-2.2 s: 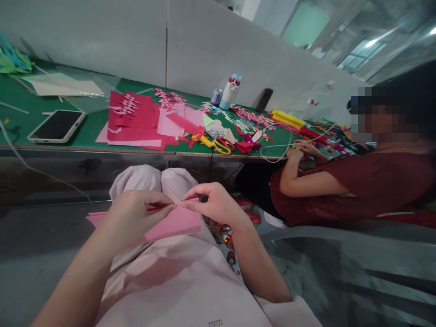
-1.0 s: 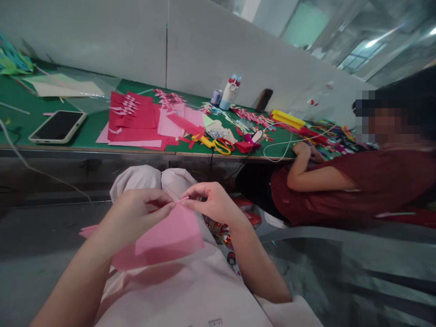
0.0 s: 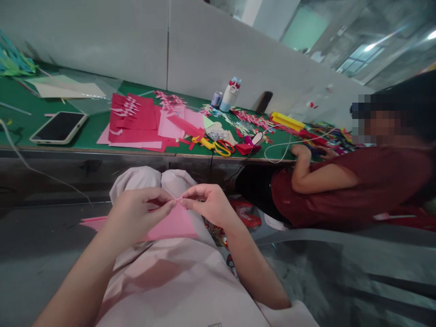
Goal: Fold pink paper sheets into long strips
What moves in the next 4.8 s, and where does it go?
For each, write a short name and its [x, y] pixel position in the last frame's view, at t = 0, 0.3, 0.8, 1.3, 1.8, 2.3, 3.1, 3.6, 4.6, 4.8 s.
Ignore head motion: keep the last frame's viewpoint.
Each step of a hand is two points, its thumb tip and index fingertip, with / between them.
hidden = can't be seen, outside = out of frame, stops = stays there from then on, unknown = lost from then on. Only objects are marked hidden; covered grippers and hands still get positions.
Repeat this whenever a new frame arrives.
pink paper sheet: [153, 225] [153, 226] [159, 231] [170, 214] [180, 219] [178, 227] [178, 229] [177, 228] [174, 224] [174, 217]
left hand: [175, 203]/[172, 210] [174, 201]/[170, 208] [175, 201]/[169, 209] [169, 189]/[164, 192] [165, 188]/[166, 188] [170, 191]/[168, 194] [166, 192]/[164, 194] [171, 194]/[168, 195] [173, 190]/[170, 193] [174, 193]/[172, 197]
right hand: [176, 203]/[178, 200] [175, 200]/[177, 202] [173, 196]/[177, 202] [180, 198]/[180, 200] [182, 186]/[179, 191] [172, 188]/[166, 185] [171, 186]/[167, 190] [171, 183]/[169, 188] [166, 182]/[166, 183] [172, 175]/[170, 179]

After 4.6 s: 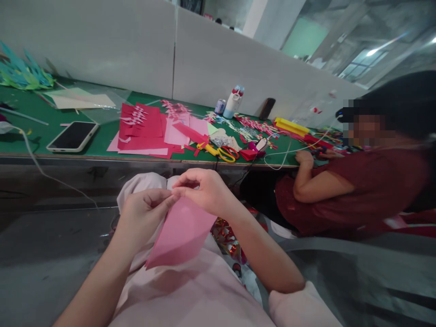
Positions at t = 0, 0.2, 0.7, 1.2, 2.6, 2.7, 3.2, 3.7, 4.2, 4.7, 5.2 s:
pink paper sheet: [182, 231] [181, 224] [181, 217] [184, 203] [186, 234] [187, 233] [186, 237] [185, 235] [173, 227] [175, 247] [165, 242]
left hand: [181, 197]/[178, 200] [182, 200]/[179, 203] [180, 199]/[180, 198] [186, 196]/[177, 183] [163, 197]/[160, 200] [166, 200]/[163, 203] [159, 198]/[156, 204] [160, 206]/[159, 208] [148, 212]/[148, 207] [139, 203]/[140, 205] [140, 203]/[137, 207]
right hand: [175, 189]/[174, 190] [180, 182]/[178, 186] [183, 172]/[184, 173] [174, 183]/[175, 178] [173, 197]/[177, 206] [172, 199]/[174, 207] [185, 202]/[186, 209] [182, 206]/[183, 209] [207, 207]/[197, 203] [203, 198]/[200, 197] [198, 200]/[195, 201]

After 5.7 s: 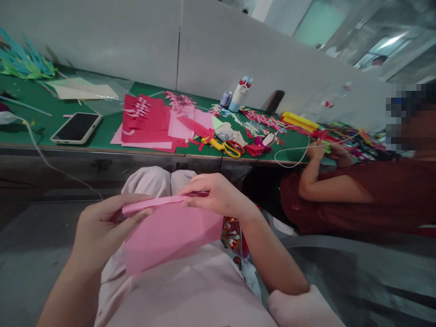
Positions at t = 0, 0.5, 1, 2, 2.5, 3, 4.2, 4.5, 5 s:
pink paper sheet: [172, 232] [179, 240] [184, 232] [177, 239] [177, 234] [173, 233] [187, 228] [188, 225] [183, 228]
left hand: [148, 211]/[147, 201] [157, 209]/[153, 201] [157, 208]/[155, 207] [144, 193]/[142, 203] [140, 194]/[138, 207] [140, 192]/[141, 194] [151, 195]/[155, 202] [153, 201]/[153, 215] [158, 207]/[156, 202]
right hand: [182, 206]/[177, 200] [184, 193]/[187, 200] [186, 192]/[194, 200] [208, 181]/[208, 180] [205, 186]/[204, 187] [205, 187]/[202, 185] [174, 194]/[171, 179] [168, 202]/[168, 185] [168, 209]/[168, 195]

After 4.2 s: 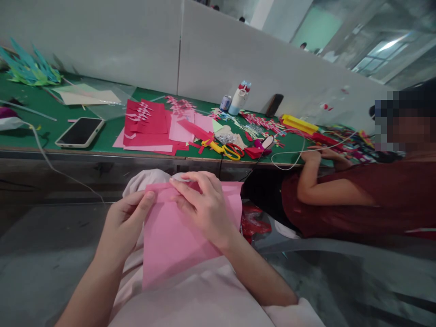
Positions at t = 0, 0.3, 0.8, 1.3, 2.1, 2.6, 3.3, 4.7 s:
pink paper sheet: [187, 229] [187, 227] [183, 229] [189, 236] [172, 215] [178, 224] [187, 221] [175, 211]
left hand: [152, 197]/[155, 204] [154, 202]/[154, 217] [158, 209]/[156, 204] [150, 214]/[157, 198] [149, 207]/[159, 199] [159, 220]/[174, 210] [171, 234]/[187, 223] [141, 208]/[141, 198]
right hand: [174, 195]/[171, 181] [168, 203]/[169, 187] [168, 210]/[169, 197] [169, 216]/[170, 201] [195, 198]/[195, 195] [184, 213]/[178, 201] [185, 234]/[175, 247] [219, 192]/[214, 187]

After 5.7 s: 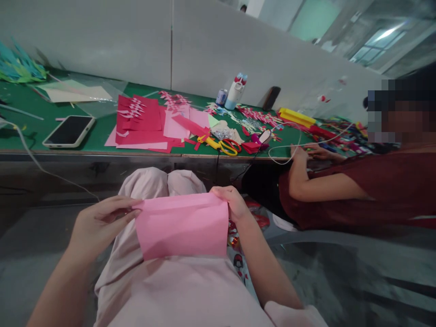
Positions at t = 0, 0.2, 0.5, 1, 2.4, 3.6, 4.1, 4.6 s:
pink paper sheet: [183, 226] [183, 227] [176, 224] [177, 224] [184, 225] [169, 216] [172, 221] [168, 220]
left hand: [138, 210]/[139, 203] [137, 209]/[137, 202] [134, 209]/[134, 202] [141, 207]/[139, 201] [151, 213]/[154, 209] [119, 208]/[123, 206] [121, 207]/[120, 204] [137, 206]/[134, 206]
right hand: [212, 191]/[216, 202] [211, 190]/[214, 202] [214, 186]/[215, 197] [214, 182]/[215, 189] [159, 212]/[162, 202] [208, 189]/[211, 198] [210, 192]/[213, 200] [178, 195]/[178, 185]

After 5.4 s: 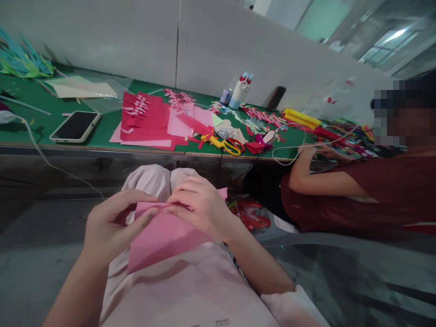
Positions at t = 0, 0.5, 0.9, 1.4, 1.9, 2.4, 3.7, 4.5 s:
pink paper sheet: [174, 229] [176, 226] [168, 222] [170, 208] [169, 221] [166, 213] [176, 236] [173, 217]
left hand: [153, 210]/[152, 201] [156, 212]/[159, 209] [135, 208]/[137, 207] [130, 208]/[132, 205] [133, 206]/[134, 205] [142, 210]/[144, 207] [159, 212]/[161, 216] [145, 210]/[147, 209]
right hand: [160, 211]/[167, 208] [161, 213]/[165, 210] [206, 185]/[205, 177] [214, 181]/[216, 189] [211, 181]/[216, 193] [172, 205]/[176, 190] [164, 218]/[174, 212] [219, 173]/[210, 177]

